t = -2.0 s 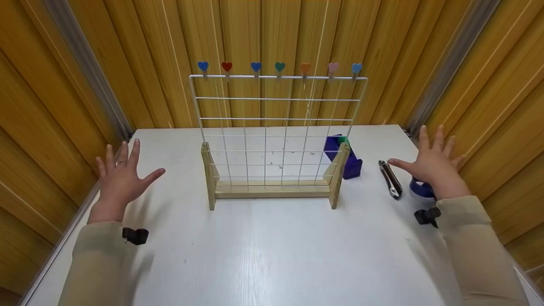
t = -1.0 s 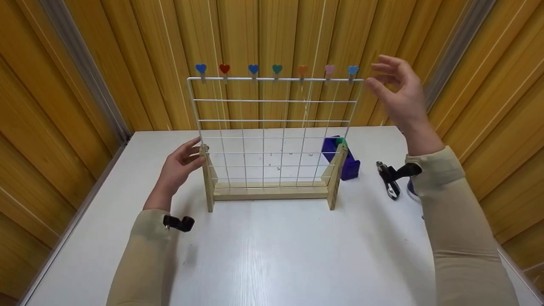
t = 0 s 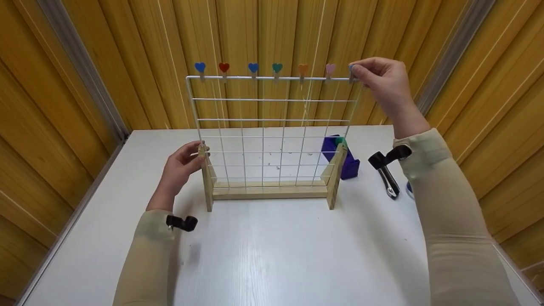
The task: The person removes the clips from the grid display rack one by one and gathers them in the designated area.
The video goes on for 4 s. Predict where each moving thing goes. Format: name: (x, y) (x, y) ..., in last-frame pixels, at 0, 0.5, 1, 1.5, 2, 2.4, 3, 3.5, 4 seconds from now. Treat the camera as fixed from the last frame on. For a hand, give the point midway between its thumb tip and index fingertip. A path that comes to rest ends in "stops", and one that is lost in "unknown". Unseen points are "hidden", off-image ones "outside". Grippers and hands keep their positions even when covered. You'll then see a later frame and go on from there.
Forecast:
light blue heart clip: (352, 71) (357, 67) (360, 94) (321, 140) (283, 183) (272, 208) (269, 218) stops
right hand: (356, 70) (361, 64) (364, 92) (325, 138) (286, 184) (274, 208) (271, 219) (271, 220) (273, 213)

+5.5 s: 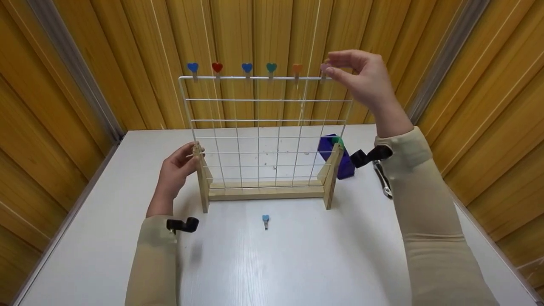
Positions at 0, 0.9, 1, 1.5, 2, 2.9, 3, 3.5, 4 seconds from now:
pink heart clip: (325, 70) (326, 70) (327, 71) (318, 102) (299, 146) (284, 200) (284, 204) (281, 220) (280, 221)
right hand: (331, 67) (330, 71) (331, 71) (320, 102) (301, 147) (286, 200) (286, 206) (283, 221) (283, 221)

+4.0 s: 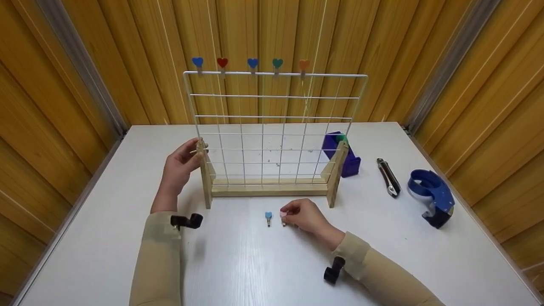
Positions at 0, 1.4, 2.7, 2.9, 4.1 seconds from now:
orange heart clip: (303, 65) (303, 65) (303, 68) (304, 68) (300, 154)
right hand: (285, 218) (316, 138) (307, 74) (309, 70) (303, 157)

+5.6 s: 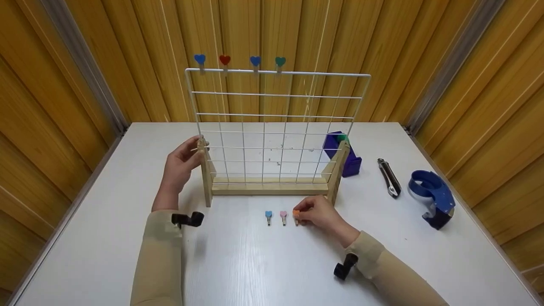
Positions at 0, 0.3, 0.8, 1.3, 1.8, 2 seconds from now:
right hand: (299, 217) (300, 217) (301, 213) (308, 187) (306, 120) (302, 87)

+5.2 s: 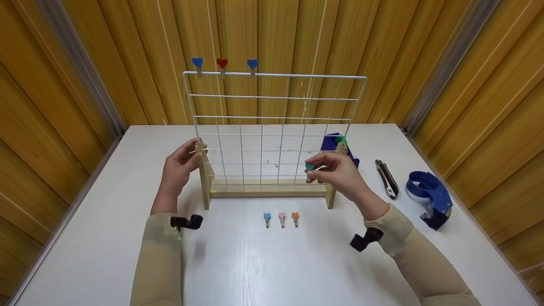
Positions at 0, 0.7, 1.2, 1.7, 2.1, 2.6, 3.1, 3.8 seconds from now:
green heart clip: (309, 170) (312, 206) (310, 216) stops
right hand: (312, 171) (315, 208) (313, 218) (313, 217) (316, 200) (302, 159) (281, 89) (254, 73)

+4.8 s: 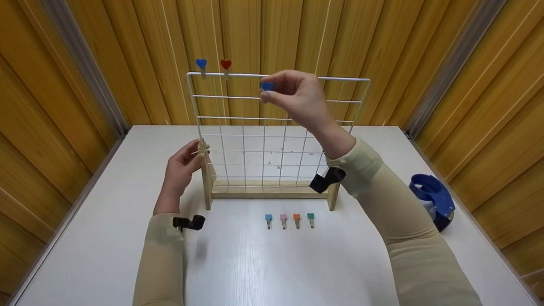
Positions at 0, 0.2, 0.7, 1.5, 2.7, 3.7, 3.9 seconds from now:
dark blue heart clip: (266, 89) (272, 105) (282, 158) (273, 228) (268, 242) stops
right hand: (267, 91) (272, 106) (284, 159) (274, 230) (273, 235) (262, 131) (253, 104)

